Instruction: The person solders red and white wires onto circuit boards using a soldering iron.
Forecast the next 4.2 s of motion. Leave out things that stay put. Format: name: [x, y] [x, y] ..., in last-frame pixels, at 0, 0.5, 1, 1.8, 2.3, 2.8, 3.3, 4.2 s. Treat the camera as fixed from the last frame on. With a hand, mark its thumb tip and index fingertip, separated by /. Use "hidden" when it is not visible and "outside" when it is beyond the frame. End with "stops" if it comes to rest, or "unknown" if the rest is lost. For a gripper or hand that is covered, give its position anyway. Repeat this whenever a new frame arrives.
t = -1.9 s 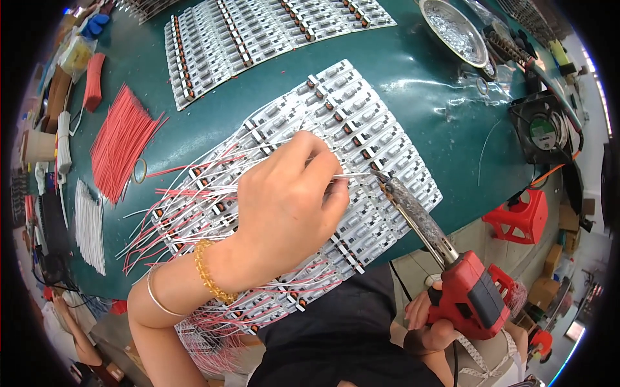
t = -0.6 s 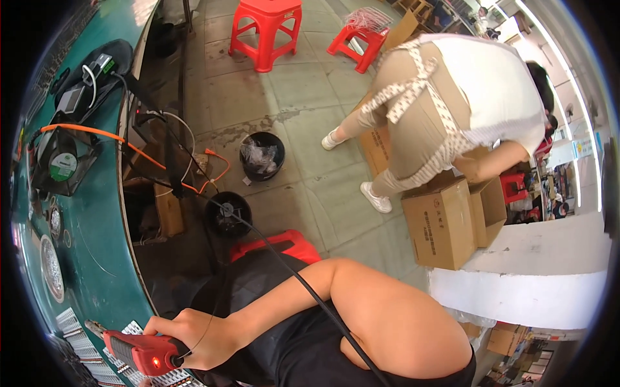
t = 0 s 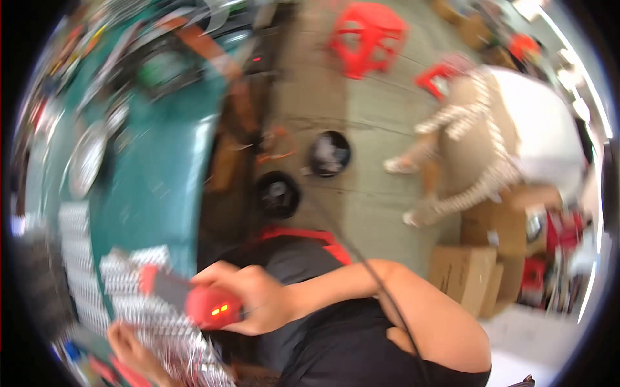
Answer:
red soldering gun: [189, 298] [243, 285] [258, 265] [270, 261] [286, 261] [300, 249] [258, 285] [284, 263]
small bunch of white wires: hidden [158, 329] [164, 317] [161, 322] [167, 316] [168, 310] [162, 323] [170, 309]
left hand: [120, 321]/[122, 320] [158, 321]/[156, 327] [164, 314]/[161, 321] [162, 318]/[160, 324] [169, 315]/[166, 322] [170, 313]/[168, 319] [161, 326]/[158, 330] [175, 313]/[172, 320]
right hand: [212, 323]/[194, 281] [268, 343]/[246, 279] [283, 312]/[273, 273] [305, 314]/[275, 268] [313, 334]/[300, 286] [337, 334]/[339, 312] [291, 333]/[289, 316] [316, 314]/[297, 276]

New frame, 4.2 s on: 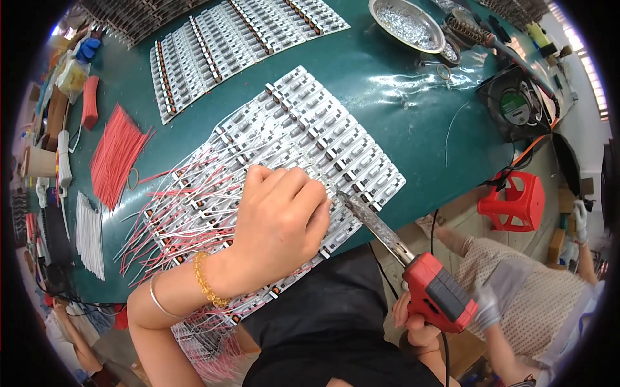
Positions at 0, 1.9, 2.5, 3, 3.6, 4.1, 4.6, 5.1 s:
red soldering gun: [426, 278] [471, 259] [440, 252] [434, 256] [464, 278] [450, 286] [458, 289] [483, 253]
small bunch of white wires: [327, 197] hidden hidden hidden [345, 203] [352, 210] [355, 211] hidden
left hand: [321, 204]/[315, 206] [352, 195]/[343, 189] [310, 195]/[311, 192] [300, 192]/[302, 197] [337, 208]/[334, 208] [339, 219]/[340, 213] [342, 219]/[342, 211] [225, 186]/[215, 174]
right hand: [418, 329]/[404, 288] [422, 282]/[398, 242] [434, 295]/[428, 258] [421, 301]/[412, 263] [463, 328]/[443, 272] [456, 330]/[428, 292] [451, 335]/[433, 280] [473, 300]/[461, 249]

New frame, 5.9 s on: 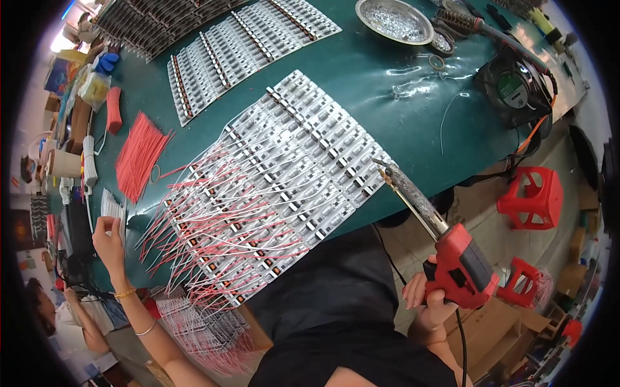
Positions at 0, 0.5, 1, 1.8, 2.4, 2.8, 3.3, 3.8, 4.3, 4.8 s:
red soldering gun: [455, 252] [420, 258] [407, 265] [451, 281] [461, 284] [479, 248] [462, 223] [461, 211] [467, 212] [465, 205]
single white wire: [109, 219] hidden hidden [348, 207] [350, 206] hidden hidden hidden hidden hidden
bunch of red wires: hidden hidden hidden hidden hidden hidden [138, 155] [106, 140] [107, 160] [111, 156]
left hand: [114, 219]/[111, 224] [102, 223]/[101, 217] [101, 200]/[96, 192] [333, 212]/[331, 213] [337, 212]/[335, 213] [267, 188]/[260, 174] [147, 155]/[138, 157] [107, 148]/[112, 148] [96, 151]/[111, 146] [101, 148]/[114, 142]
right hand: [438, 298]/[429, 248] [392, 301]/[411, 271] [390, 311]/[420, 271] [447, 330]/[425, 285] [454, 327]/[436, 278] [470, 293]/[457, 243] [455, 266]/[442, 228] [451, 254]/[439, 215] [457, 255]/[444, 216] [457, 250]/[443, 210]

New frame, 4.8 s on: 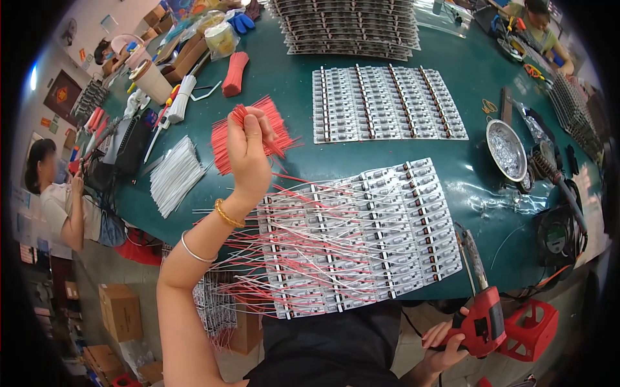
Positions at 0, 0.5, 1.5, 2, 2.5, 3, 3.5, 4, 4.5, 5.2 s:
red soldering gun: [483, 308] [511, 297] [460, 262] [468, 265] [461, 268] [464, 267] [468, 259] [467, 247] [462, 236] [531, 301]
bunch of red wires: [250, 124] [357, 145] [380, 169] [380, 169] [386, 185] [390, 186] [388, 180] [404, 150] [404, 141] [338, 108]
left hand: [245, 111]/[259, 114] [365, 151]/[353, 152] [382, 177]/[375, 170] [386, 177]/[376, 173] [383, 190]/[380, 184] [387, 189]/[382, 184] [385, 187]/[382, 178] [398, 162]/[395, 156] [399, 162]/[396, 127] [343, 116]/[339, 116]
right hand: [465, 335]/[467, 306] [478, 336]/[492, 287] [444, 296]/[441, 279] [456, 299]/[449, 276] [449, 301]/[442, 288] [446, 302]/[447, 278] [454, 301]/[453, 272] [403, 237]/[403, 199] [390, 229]/[398, 182] [499, 339]/[518, 295]

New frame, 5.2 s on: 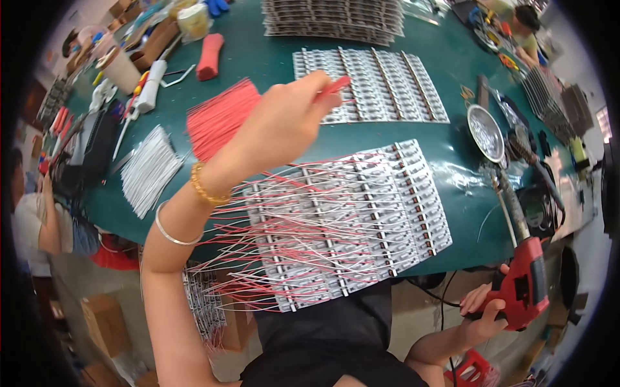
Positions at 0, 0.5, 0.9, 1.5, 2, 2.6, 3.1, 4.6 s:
red soldering gun: [523, 266] [467, 247] [454, 246] [455, 259] [445, 258] [460, 259] [449, 263] [525, 209]
bunch of red wires: [327, 90] [375, 157] [375, 167] [379, 169] [378, 169] [375, 168] [376, 183] [373, 161]
left hand: [334, 99]/[328, 98] [377, 167]/[366, 162] [371, 175]/[365, 168] [374, 178]/[366, 169] [371, 175]/[367, 169] [375, 175]/[368, 169] [365, 186]/[366, 178] [371, 162]/[370, 161]
right hand: [501, 303]/[508, 262] [456, 289]/[448, 254] [451, 284]/[432, 260] [443, 293]/[436, 270] [414, 292]/[418, 282] [449, 295]/[425, 297] [439, 300]/[420, 306] [510, 220]/[507, 211]

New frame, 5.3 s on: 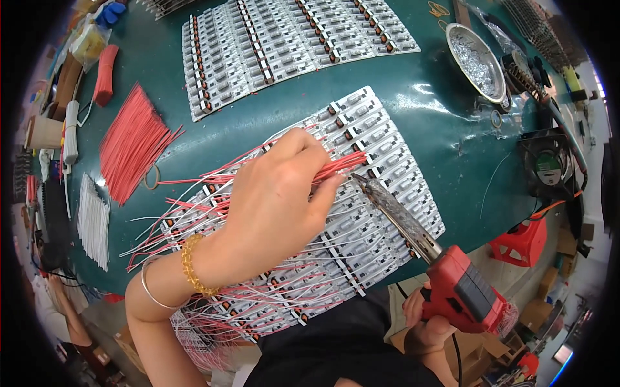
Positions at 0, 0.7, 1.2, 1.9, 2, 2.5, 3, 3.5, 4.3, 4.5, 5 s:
red soldering gun: [451, 274] [456, 280] [458, 283] [458, 287] [460, 288] [467, 295] [457, 293] [459, 301] [458, 299] [461, 298] [461, 304]
bunch of red wires: [335, 166] [341, 171] [345, 188] [346, 187] [343, 183] [347, 196] [351, 194] [360, 198] [361, 199] [359, 201] [354, 214]
left hand: [333, 181]/[319, 172] [329, 179]/[323, 173] [331, 196]/[325, 190] [336, 198]/[327, 190] [336, 195]/[328, 186] [343, 202]/[326, 202] [343, 203]/[336, 194] [344, 211]/[339, 195] [344, 211]/[340, 197] [342, 206]/[340, 199] [347, 218]/[339, 216]
right hand: [446, 329]/[428, 277] [439, 334]/[435, 276] [444, 339]/[432, 289] [438, 340]/[433, 283] [440, 340]/[434, 283] [451, 343]/[438, 289] [442, 343]/[431, 291] [436, 347]/[431, 298] [434, 344]/[432, 294] [437, 346]/[434, 292] [444, 352]/[436, 297]

